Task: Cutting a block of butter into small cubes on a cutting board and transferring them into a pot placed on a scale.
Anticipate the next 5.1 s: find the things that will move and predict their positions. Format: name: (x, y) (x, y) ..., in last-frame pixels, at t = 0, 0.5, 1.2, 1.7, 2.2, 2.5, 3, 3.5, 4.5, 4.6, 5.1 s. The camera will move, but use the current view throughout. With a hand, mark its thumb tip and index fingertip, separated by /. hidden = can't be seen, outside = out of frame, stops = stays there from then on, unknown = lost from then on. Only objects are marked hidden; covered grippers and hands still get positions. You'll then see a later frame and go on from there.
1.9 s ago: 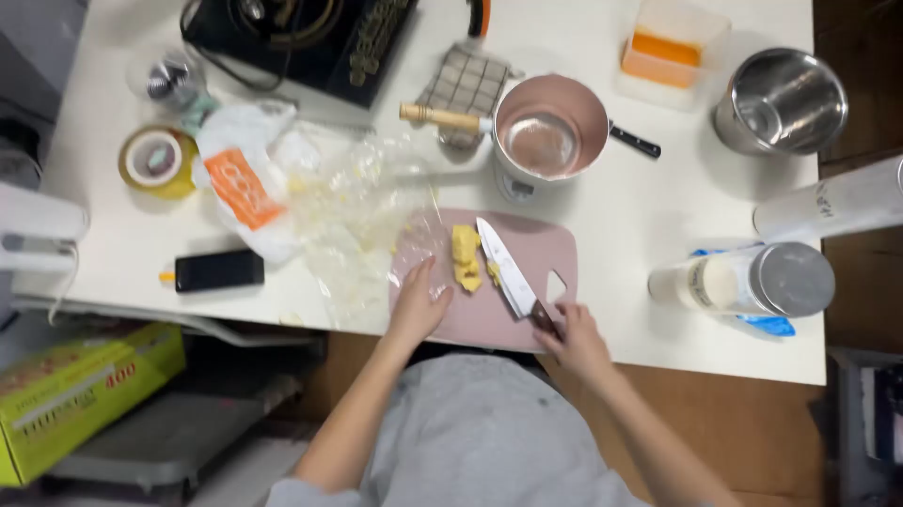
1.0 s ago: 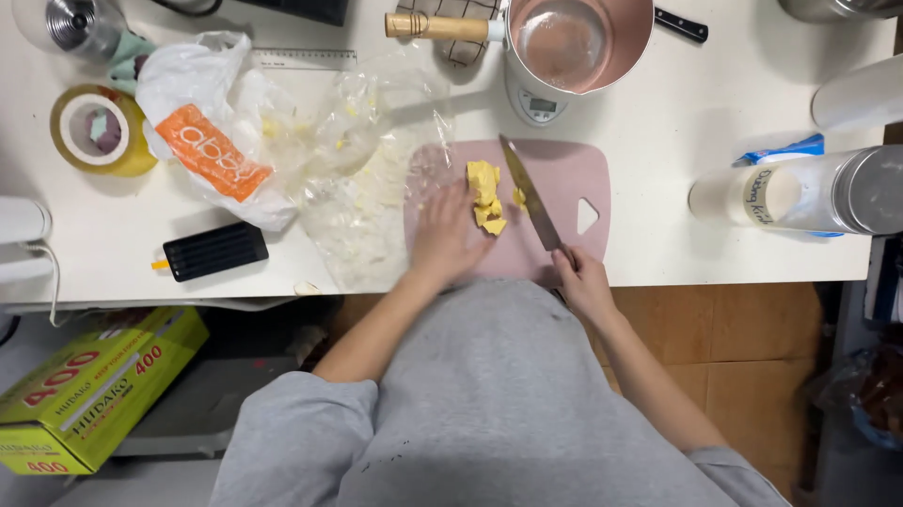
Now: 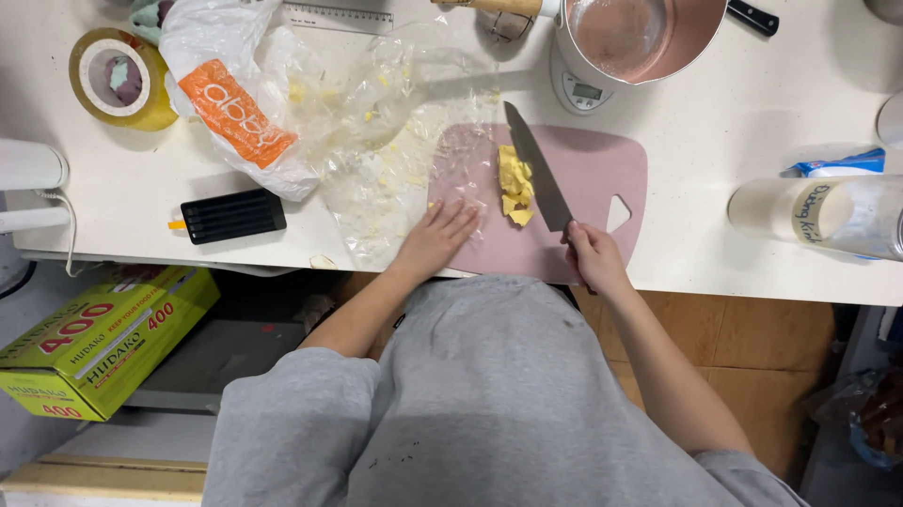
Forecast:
kitchen knife with brown handle: (550, 194) (573, 211) (566, 221) (554, 207) (546, 218) (540, 227) (527, 232) (526, 228) (526, 221) (533, 223) (558, 199)
clear plastic wrap: (401, 145) (325, 88) (322, 98) stops
yellow butter: (515, 183) (515, 183) (515, 183) (505, 176) (508, 209) (519, 210) stops
left hand: (456, 240)/(476, 217) (379, 159)/(390, 135) (375, 176)/(371, 163) (509, 188)/(488, 155) (505, 212)/(503, 180) (559, 137)/(556, 111) (549, 151)/(541, 113) (525, 164)/(515, 124) (514, 156)/(499, 119) (516, 162)/(503, 124) (533, 154)/(516, 120)
right hand: (575, 224)/(565, 247) (593, 239)/(576, 261) (586, 250)/(572, 268) (581, 235)/(569, 259) (562, 250)/(555, 269) (551, 241)/(551, 258) (542, 244)/(550, 259) (538, 245)/(551, 255) (543, 236)/(559, 244) (551, 242)/(569, 245) (583, 195)/(596, 212)

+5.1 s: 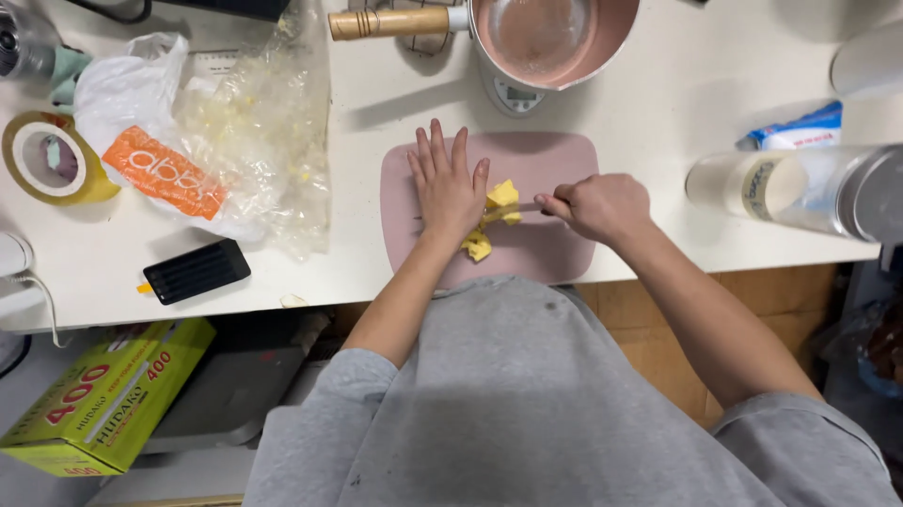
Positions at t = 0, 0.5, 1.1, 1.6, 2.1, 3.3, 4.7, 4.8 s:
kitchen knife with brown handle: (516, 210) (529, 211) (529, 191) (526, 201) (517, 198) (510, 179) stops
left hand: (484, 166)/(460, 133) (488, 161)/(466, 127) (501, 130)/(478, 88) (482, 151)/(459, 118) (477, 151)/(459, 118) (475, 130)/(452, 95) (484, 123)/(467, 87) (484, 128)/(466, 92)
right hand: (540, 205)/(558, 216) (553, 194)/(569, 203) (553, 176)/(564, 193) (550, 193)/(564, 204) (541, 191)/(560, 200) (532, 161)/(548, 170) (541, 165)/(554, 187) (537, 170)/(550, 185)

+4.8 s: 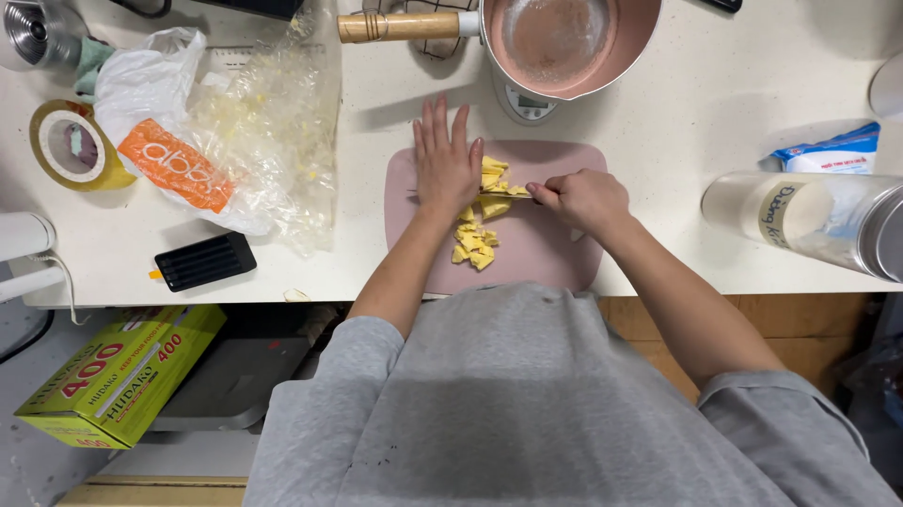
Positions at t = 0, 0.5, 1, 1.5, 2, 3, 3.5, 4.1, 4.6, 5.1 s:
kitchen knife with brown handle: (508, 196) (512, 211) (505, 210) (505, 230) (513, 233) (511, 239) (511, 238) (509, 234) (512, 233) (511, 226)
left hand: (481, 143)/(464, 105) (479, 157)/(457, 122) (476, 147)/(456, 108) (476, 183)/(458, 150) (482, 179)/(461, 145) (481, 189)/(461, 153) (478, 188)/(453, 151) (482, 184)/(459, 146) (487, 171)/(465, 131) (487, 164)/(464, 124)
right hand: (531, 191)/(545, 204) (531, 198)/(548, 215) (532, 206)/(554, 216) (522, 236)/(554, 235) (534, 239)/(559, 241) (531, 245)/(557, 245) (523, 245)/(551, 241) (524, 243)/(554, 244) (535, 235)/(560, 235) (530, 229)/(554, 234)

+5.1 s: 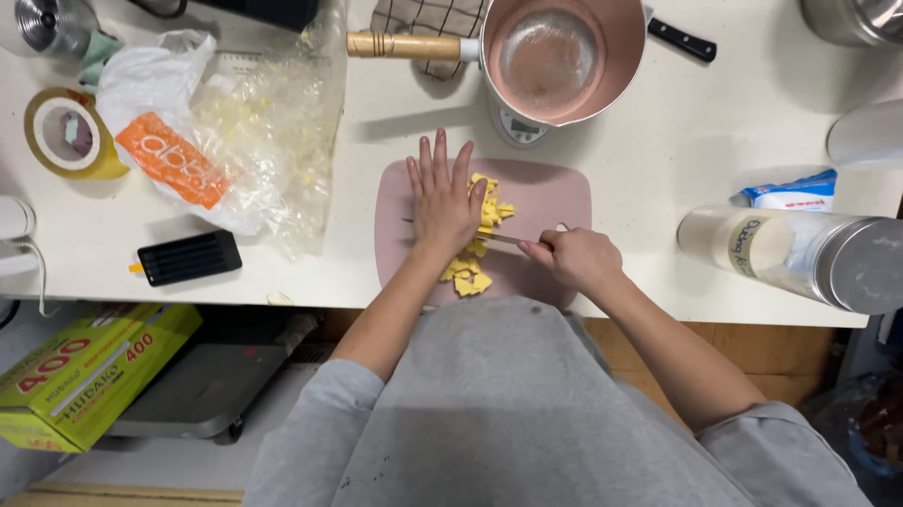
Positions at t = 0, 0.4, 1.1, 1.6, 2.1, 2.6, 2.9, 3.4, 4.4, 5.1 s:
kitchen knife with brown handle: (502, 239) (499, 245) (496, 245) (501, 250) (498, 248) (497, 257) (495, 259) (495, 248) (492, 272) (489, 264)
left hand: (483, 179)/(464, 140) (485, 185)/(468, 146) (487, 179)/(473, 139) (486, 176)/(470, 137) (490, 184)/(474, 144) (481, 187)/(462, 150) (474, 189)/(456, 155) (474, 186)/(456, 151) (449, 210)/(430, 176) (458, 217)/(436, 185)
right hand: (521, 243)/(544, 250) (518, 251)/(538, 260) (513, 254)/(533, 265) (514, 254)/(534, 266) (518, 265)/(537, 273) (518, 266)/(537, 273) (513, 268)/(537, 276) (513, 265)/(536, 271) (511, 281)/(539, 282) (503, 272)/(528, 269)

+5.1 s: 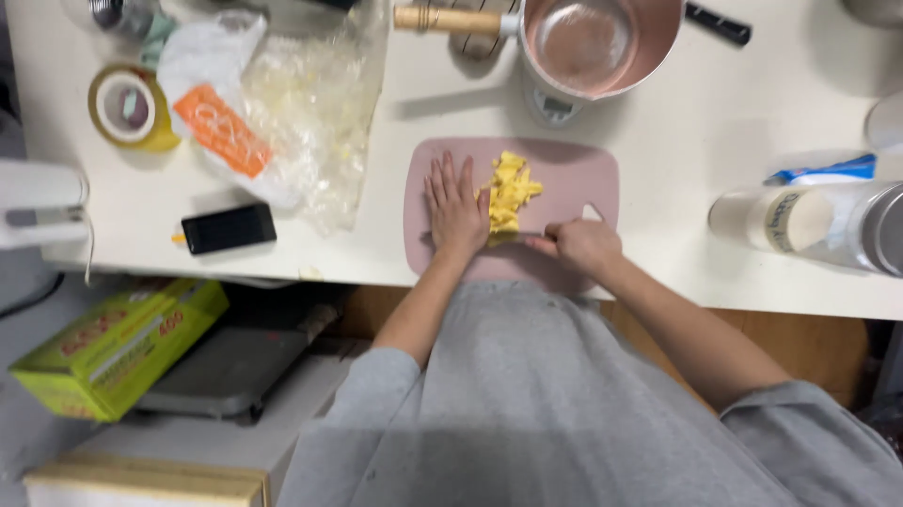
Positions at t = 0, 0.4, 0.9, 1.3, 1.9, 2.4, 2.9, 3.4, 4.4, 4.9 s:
kitchen knife with brown handle: (514, 237) (512, 234) (518, 235) (517, 235) (500, 219) (490, 217) (495, 197) (496, 193) (496, 215) (485, 231)
left hand: (485, 190)/(465, 158) (487, 185)/(467, 152) (488, 179)/(467, 147) (486, 181)/(464, 150) (468, 165)/(449, 131) (472, 161)/(458, 125) (473, 148)/(462, 108) (485, 139)/(473, 99) (521, 149)/(522, 141) (516, 148)/(519, 136)
right hand: (527, 243)/(551, 244) (528, 237)/(551, 243) (533, 232)/(555, 237) (530, 233)/(556, 238) (520, 226)/(547, 232) (506, 220)/(534, 232) (510, 210)/(537, 226) (510, 199)/(533, 222) (500, 239)/(511, 250) (500, 243)/(500, 261)

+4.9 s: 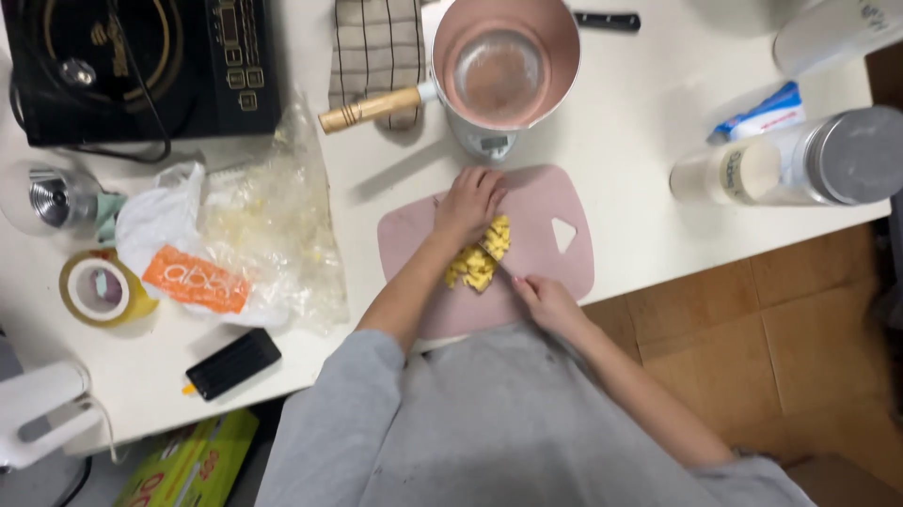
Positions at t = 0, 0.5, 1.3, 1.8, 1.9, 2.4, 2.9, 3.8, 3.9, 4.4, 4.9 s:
kitchen knife with brown handle: (498, 263) (498, 265) (488, 276) (483, 278) (486, 281) (491, 278) (490, 287) (495, 281) (507, 272) (517, 279) (558, 242)
left hand: (503, 180)/(501, 167) (491, 185)/(486, 163) (471, 203)/(463, 180) (463, 209)/(451, 185) (463, 213)/(449, 190) (465, 217)/(451, 193) (461, 217)/(446, 192) (427, 235)/(413, 209) (420, 249)/(409, 226) (516, 281)/(500, 242) (460, 271)/(432, 242)
right hand: (517, 271)/(522, 285) (514, 278)/(522, 293) (508, 288)/(520, 300) (505, 289)/(520, 300) (507, 291)/(523, 301) (512, 295)/(525, 305) (511, 295)/(527, 302) (522, 290)/(540, 310) (536, 280)/(551, 312) (549, 285)/(548, 329) (574, 280)/(576, 292)

